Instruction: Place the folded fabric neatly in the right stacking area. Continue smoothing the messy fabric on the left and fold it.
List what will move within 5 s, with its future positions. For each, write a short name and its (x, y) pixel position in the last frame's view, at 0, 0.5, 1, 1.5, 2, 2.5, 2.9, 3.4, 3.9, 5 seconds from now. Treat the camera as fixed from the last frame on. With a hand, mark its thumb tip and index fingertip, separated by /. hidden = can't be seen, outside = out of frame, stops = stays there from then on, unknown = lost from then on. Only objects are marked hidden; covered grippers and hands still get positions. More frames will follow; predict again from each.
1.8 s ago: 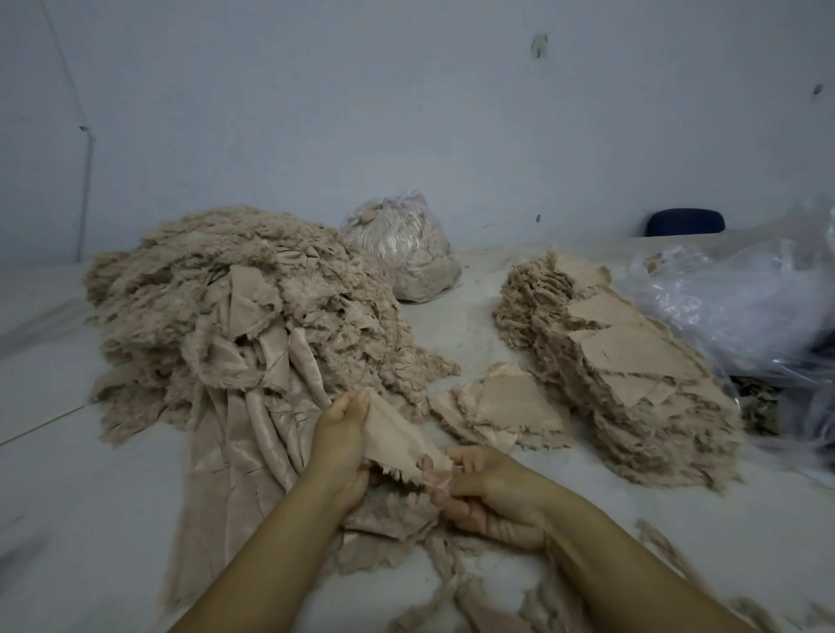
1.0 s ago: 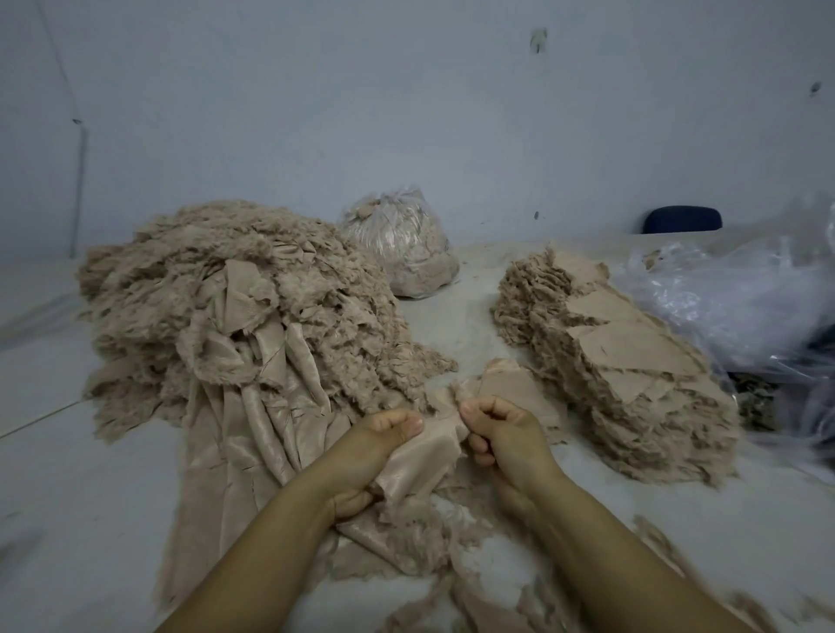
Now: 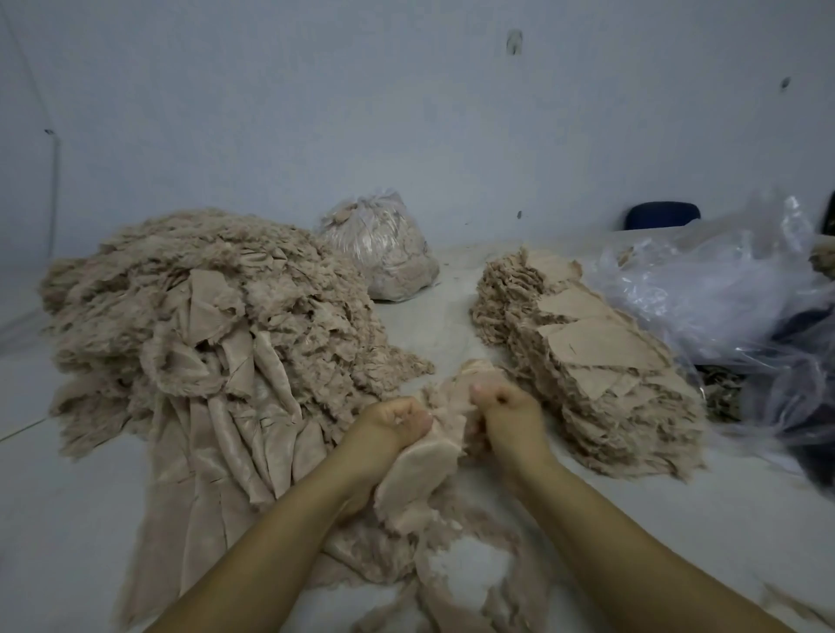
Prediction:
beige frayed fabric piece: (420, 470) (464, 384) (459, 397) (473, 328) (591, 323) (589, 317) (574, 301) (585, 308) stops
small stack of beige fabric pieces: (465, 394) (465, 394) (466, 413) (491, 348) (601, 338) (595, 333) (573, 315) (579, 322) stops
long beige satin fabric strip: (228, 463) (228, 463) (228, 463) (228, 463) (228, 463) (228, 463) (228, 463) (228, 463) (242, 452) (279, 468)
left hand: (427, 413)/(426, 434) (448, 352)/(447, 364) (467, 394)/(437, 375) (469, 321)/(482, 320) (559, 327)/(563, 322) (575, 314)/(572, 326) (556, 297)/(553, 303) (480, 362)/(480, 363) (315, 505)/(317, 495) (374, 379)/(384, 391)
right hand: (473, 385)/(477, 410) (482, 372)/(495, 382) (476, 403)/(481, 393) (487, 328)/(485, 326) (624, 297)/(638, 278) (601, 310)/(592, 304) (581, 280)/(575, 271) (545, 298)/(542, 271) (450, 485)/(426, 470) (432, 401)/(437, 422)

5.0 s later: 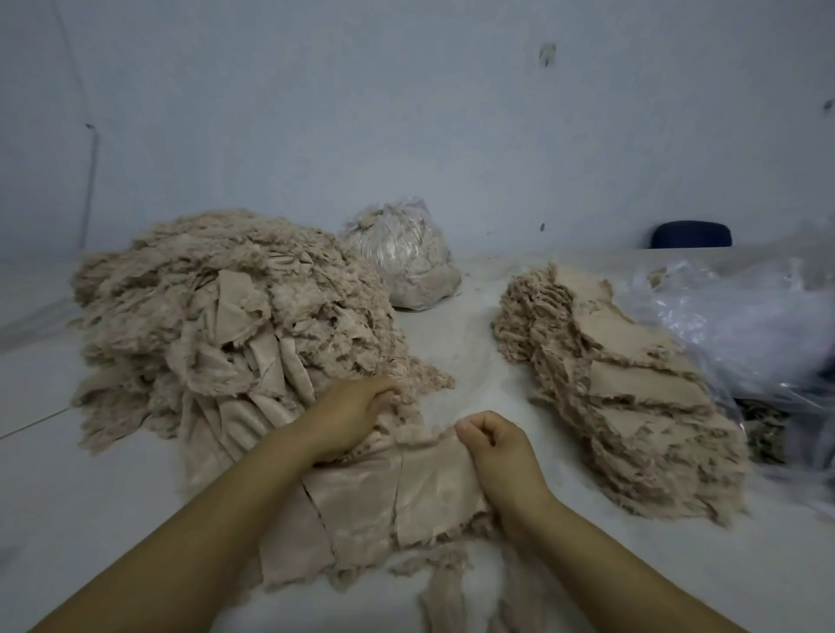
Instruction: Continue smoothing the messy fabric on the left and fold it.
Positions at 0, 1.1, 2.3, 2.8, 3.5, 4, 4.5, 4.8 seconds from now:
long beige satin fabric strip: (294, 476) (256, 452) (257, 438) (257, 438) (251, 466) (264, 443) (316, 495) (336, 493)
beige frayed fabric piece: (437, 489) (432, 433) (498, 429) (486, 429) (494, 432) stops
beige frayed fabric piece: hidden hidden hidden hidden hidden (344, 518) (412, 474) (446, 486)
left hand: (396, 392)/(404, 405) (414, 378)/(426, 387) (487, 408)/(495, 405) (453, 407)/(455, 392) (344, 504)/(348, 511) (393, 399)/(390, 415) (431, 413)/(401, 434) (392, 370)/(392, 391)
right hand: (456, 420)/(461, 443) (475, 454)/(471, 450) (485, 450)/(478, 428) (487, 449)/(482, 435) (452, 512)/(427, 484) (342, 497)/(374, 491) (429, 406)/(422, 426) (445, 427)/(463, 460)

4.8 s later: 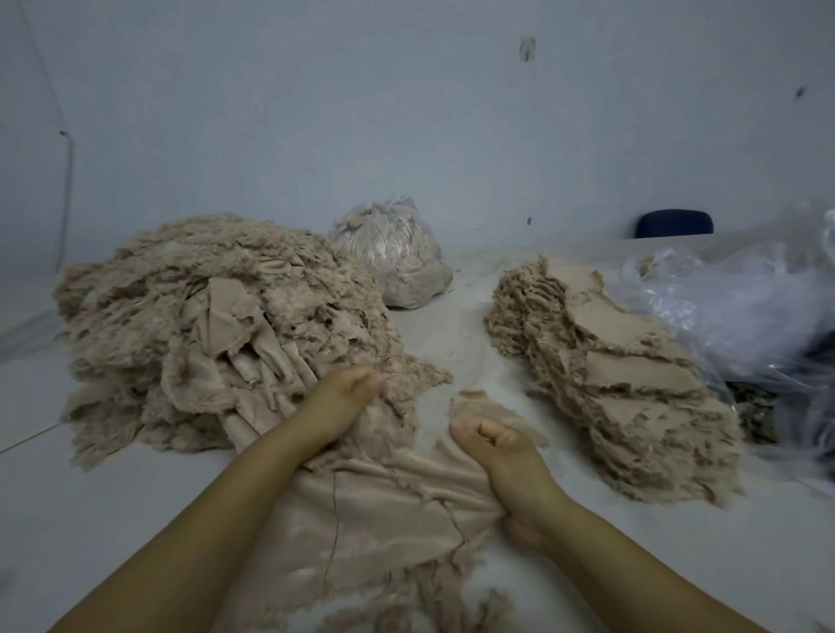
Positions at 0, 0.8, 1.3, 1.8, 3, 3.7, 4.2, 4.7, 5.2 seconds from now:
long beige satin fabric strip: (339, 496) (299, 441) (296, 441) (285, 439) (288, 439) (284, 421) (293, 427) (296, 429) (291, 435)
beige frayed fabric piece: (450, 483) (464, 454) (467, 463) (472, 435) (486, 417) stops
beige frayed fabric piece: hidden hidden hidden hidden hidden (398, 456) (415, 480) (426, 502) (457, 460)
left hand: (390, 370)/(390, 391) (447, 426)/(445, 447) (447, 433)/(440, 456) (424, 410)/(425, 442) (440, 440)/(440, 464) (388, 417)/(359, 441) (403, 416)/(396, 440) (432, 442)/(426, 457) (404, 411)/(406, 449)
right hand: (445, 424)/(465, 456) (465, 406)/(456, 423) (495, 401)/(497, 425) (506, 370)/(504, 392) (463, 427)/(468, 401) (429, 430)/(419, 435) (410, 429)/(422, 435) (410, 433)/(416, 460) (467, 399)/(459, 414)

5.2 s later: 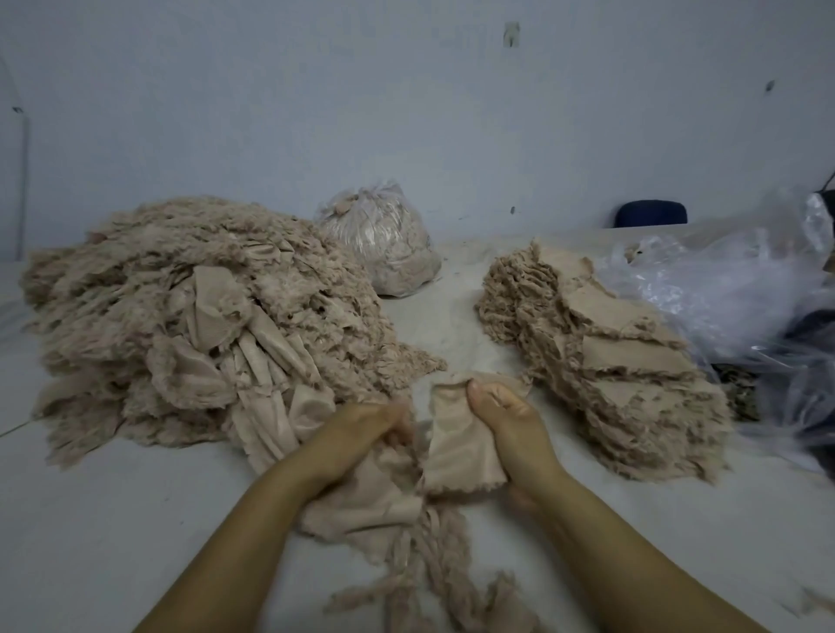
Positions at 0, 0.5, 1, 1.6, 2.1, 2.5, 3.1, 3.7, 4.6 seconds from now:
long beige satin fabric strip: (287, 424) (280, 426) (294, 421) (288, 423) (297, 430) (264, 386) (286, 387) stops
beige frayed fabric piece: (462, 444) (379, 427) (437, 465) (461, 410) (492, 396) stops
beige frayed fabric piece: hidden hidden hidden hidden (350, 498) (400, 446) (426, 452) (446, 456) (437, 446)
left hand: (405, 396)/(406, 435) (360, 373)/(372, 367) (418, 370)/(458, 396) (420, 392)/(417, 430) (396, 411)/(397, 425) (360, 418)/(333, 444) (405, 408)/(387, 443) (410, 458)/(373, 477) (393, 440)/(374, 467)
right hand: (467, 384)/(458, 400) (467, 398)/(469, 423) (444, 388)/(441, 411) (480, 342)/(477, 366) (342, 518)/(376, 528) (440, 414)/(452, 433) (443, 411)/(446, 397) (464, 384)/(452, 399) (448, 393)/(452, 412)

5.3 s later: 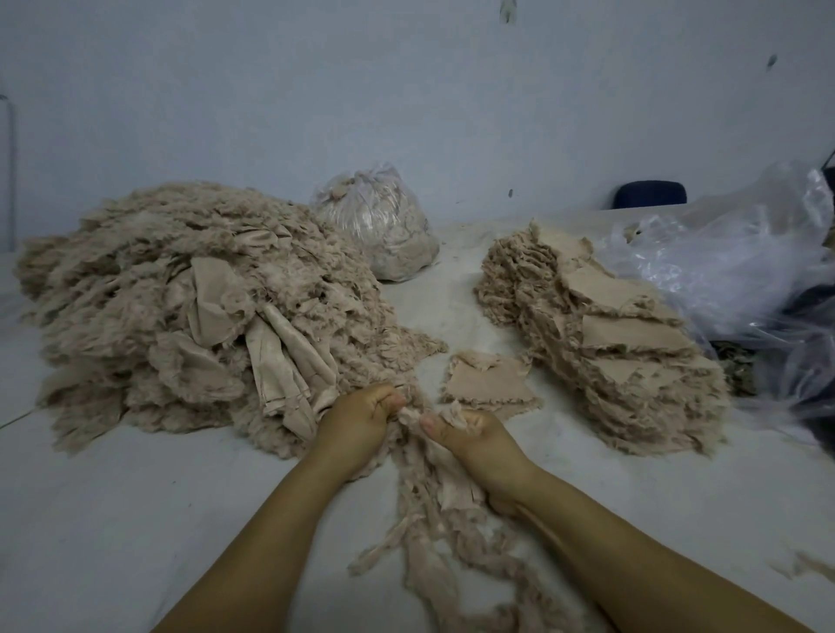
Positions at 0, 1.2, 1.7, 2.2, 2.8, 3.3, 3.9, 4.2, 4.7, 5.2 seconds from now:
long beige satin fabric strip: (290, 376) (299, 391) (287, 393) (285, 398) (274, 398) (272, 397) (283, 401) stops
beige frayed fabric piece: (446, 450) (465, 425) (462, 438) (455, 426) (454, 429) (454, 433) (466, 411) (478, 410) (452, 416) (432, 431)
left hand: (395, 393)/(403, 421) (443, 398)/(449, 410) (430, 402)/(429, 429) (412, 400)/(416, 420) (384, 381)/(392, 402) (370, 383)/(374, 373) (441, 392)/(451, 418) (462, 424)/(461, 434) (420, 388)/(440, 403) (426, 415)/(438, 430)
right hand: (416, 413)/(417, 432) (479, 367)/(474, 373) (441, 393)/(444, 422) (433, 422)/(428, 410) (442, 438)/(442, 417) (432, 442)/(419, 423) (467, 385)/(462, 397) (468, 381)/(467, 397) (434, 422)/(424, 422) (420, 430)/(420, 461)

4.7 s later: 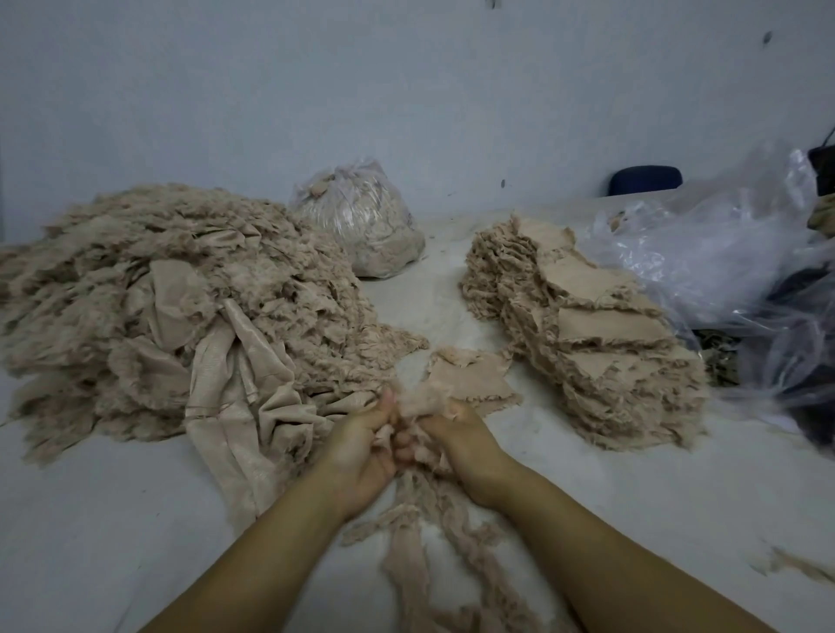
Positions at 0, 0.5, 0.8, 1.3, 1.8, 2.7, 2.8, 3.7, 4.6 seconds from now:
beige frayed fabric piece: (424, 415) (402, 432) (410, 427) (399, 454) (432, 433) (431, 414) (422, 419) (419, 409) (462, 370)
left hand: (392, 387)/(409, 402) (398, 415)/(409, 430) (403, 388)/(397, 416) (410, 412)/(386, 455) (387, 391)/(358, 437) (370, 370)/(373, 424) (396, 382)/(391, 392) (380, 341)/(402, 370) (444, 331)/(427, 323)
right hand: (407, 422)/(394, 422) (392, 431)/(385, 463) (394, 421)/(384, 434) (386, 452)/(395, 465) (432, 400)/(458, 428) (422, 399)/(419, 397) (414, 401)/(423, 402) (438, 376)/(423, 406) (490, 382)/(493, 361)

